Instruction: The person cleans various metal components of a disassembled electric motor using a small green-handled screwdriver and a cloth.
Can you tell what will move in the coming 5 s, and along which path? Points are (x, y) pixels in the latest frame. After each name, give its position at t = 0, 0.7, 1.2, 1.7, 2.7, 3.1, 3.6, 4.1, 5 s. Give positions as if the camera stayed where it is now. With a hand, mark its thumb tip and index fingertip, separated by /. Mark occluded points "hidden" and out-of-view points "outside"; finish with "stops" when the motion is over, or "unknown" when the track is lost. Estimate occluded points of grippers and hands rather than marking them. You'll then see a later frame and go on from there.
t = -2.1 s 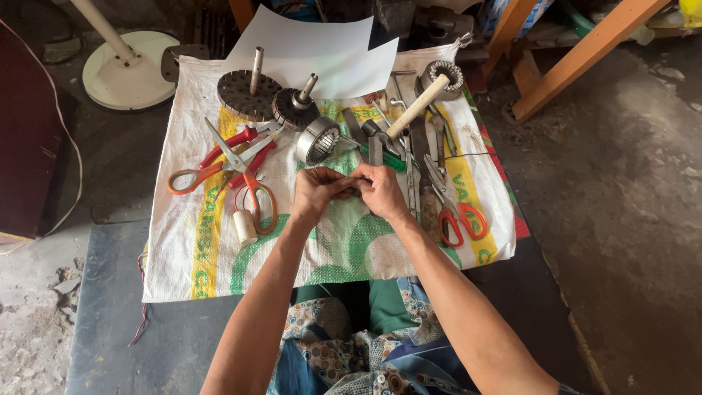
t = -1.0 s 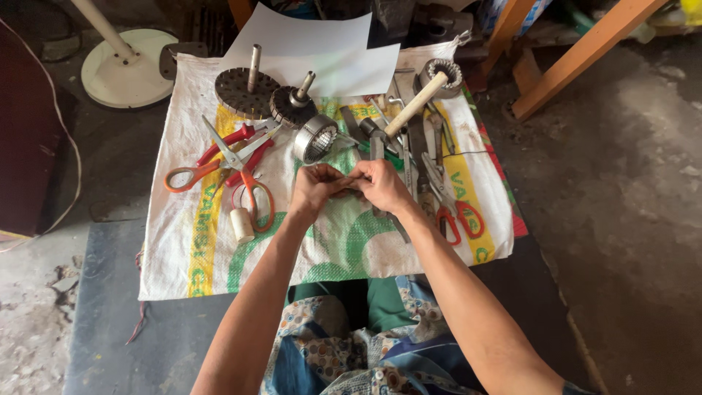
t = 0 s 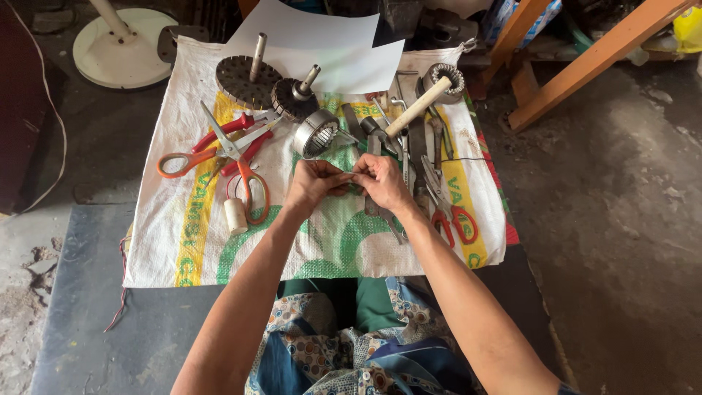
flat grey metal blade: (373, 171) (373, 171) (373, 171) (373, 171) (373, 171) (373, 171) (373, 171) (384, 169) (392, 141)
left hand: (347, 175)/(345, 175) (350, 176)/(342, 179) (350, 181)/(340, 182) (346, 178)/(342, 174) (348, 167)/(349, 169) (353, 166)/(353, 173) (350, 167)/(347, 174) (344, 171)/(341, 172) (330, 198)/(343, 174)
right hand: (354, 177)/(356, 177) (352, 178)/(352, 178) (356, 174)/(354, 175) (355, 175)/(356, 175) (356, 176)/(356, 177) (360, 178)/(360, 176) (354, 180)/(358, 179) (361, 179)/(369, 185) (365, 166)/(373, 159)

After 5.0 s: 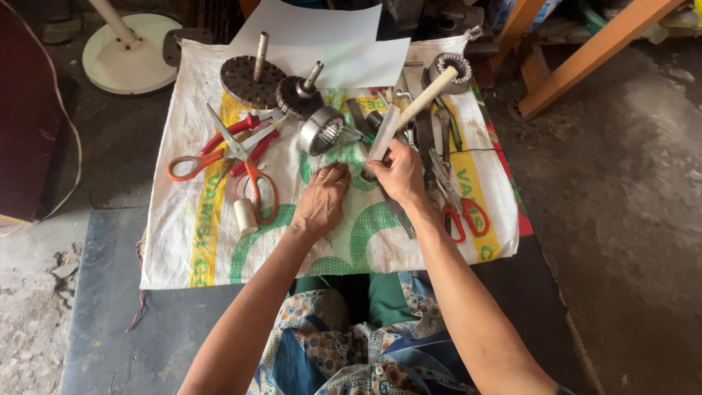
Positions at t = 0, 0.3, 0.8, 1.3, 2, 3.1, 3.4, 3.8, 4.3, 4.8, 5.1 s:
flat grey metal blade: (383, 138) (380, 135) (379, 132) (378, 129) (367, 123) (369, 124) (369, 124) (372, 124) (377, 147) (363, 162) (367, 172)
left hand: (334, 196)/(346, 171) (333, 197)/(345, 170) (338, 195)/(347, 166) (340, 195)/(352, 167) (343, 194)/(351, 177) (349, 191)/(353, 176) (348, 193)/(353, 178) (346, 193)/(352, 176) (341, 185)/(333, 137) (339, 180)/(340, 132) (340, 186)/(336, 134)
right hand: (369, 162)/(376, 155) (365, 156)/(372, 150) (365, 153)/(372, 144) (361, 156)/(372, 145) (354, 159)/(368, 147) (354, 158)/(365, 148) (354, 156)/(366, 149) (355, 155)/(366, 148) (364, 160)/(368, 153) (368, 167)/(362, 164) (361, 173)/(362, 168)

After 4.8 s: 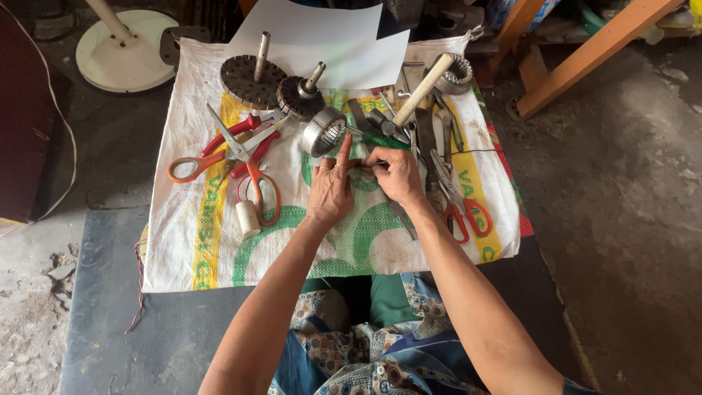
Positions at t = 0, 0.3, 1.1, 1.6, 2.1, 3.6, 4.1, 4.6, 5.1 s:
flat grey metal blade: (373, 163) (378, 174) (377, 179) (401, 141) (391, 155) stops
left hand: (344, 180)/(345, 132) (345, 186)/(341, 134) (349, 189)/(344, 137) (347, 186)/(338, 139) (347, 182)/(337, 142) (345, 168)/(343, 166) stops
right hand: (373, 167)/(366, 164) (366, 173)/(367, 169) (367, 180)/(366, 174) (392, 167)/(403, 151) (368, 174)/(361, 170) (359, 172)/(353, 154) (356, 178)/(350, 157) (358, 174)/(351, 158) (360, 173)/(353, 162)

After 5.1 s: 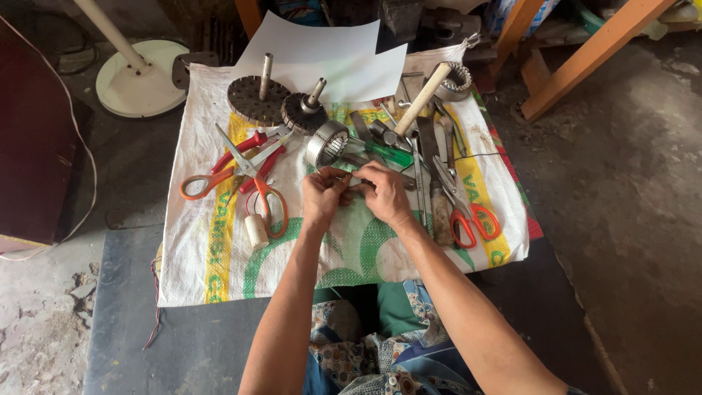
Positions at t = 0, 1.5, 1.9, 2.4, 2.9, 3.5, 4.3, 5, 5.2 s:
small white insulation paper strip: (353, 181) (352, 179) (349, 179) (349, 180) (348, 179) (343, 163) (342, 157) hidden hidden
left hand: (348, 176)/(348, 175) (350, 175)/(350, 176) (344, 170)/(344, 174) (345, 171)/(344, 175) (344, 172)/(344, 178) (327, 165)/(327, 159) (319, 153)/(307, 141) stops
right hand: (363, 185)/(355, 174) (358, 180)/(358, 179) (348, 190)/(355, 173) (354, 186)/(356, 177) (353, 184)/(355, 180) (344, 166)/(347, 165) (344, 162)/(342, 158) stops

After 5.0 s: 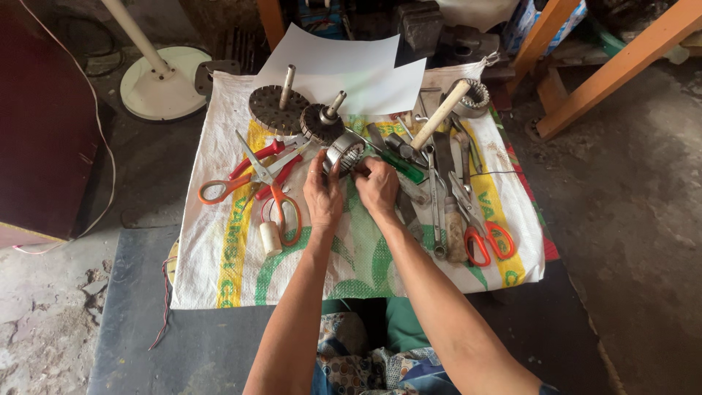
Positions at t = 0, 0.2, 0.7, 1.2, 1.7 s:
right hand: (354, 171)/(356, 167) (354, 170)/(358, 169) (353, 173)/(354, 168) (354, 171)/(360, 167) (360, 167)/(366, 156)

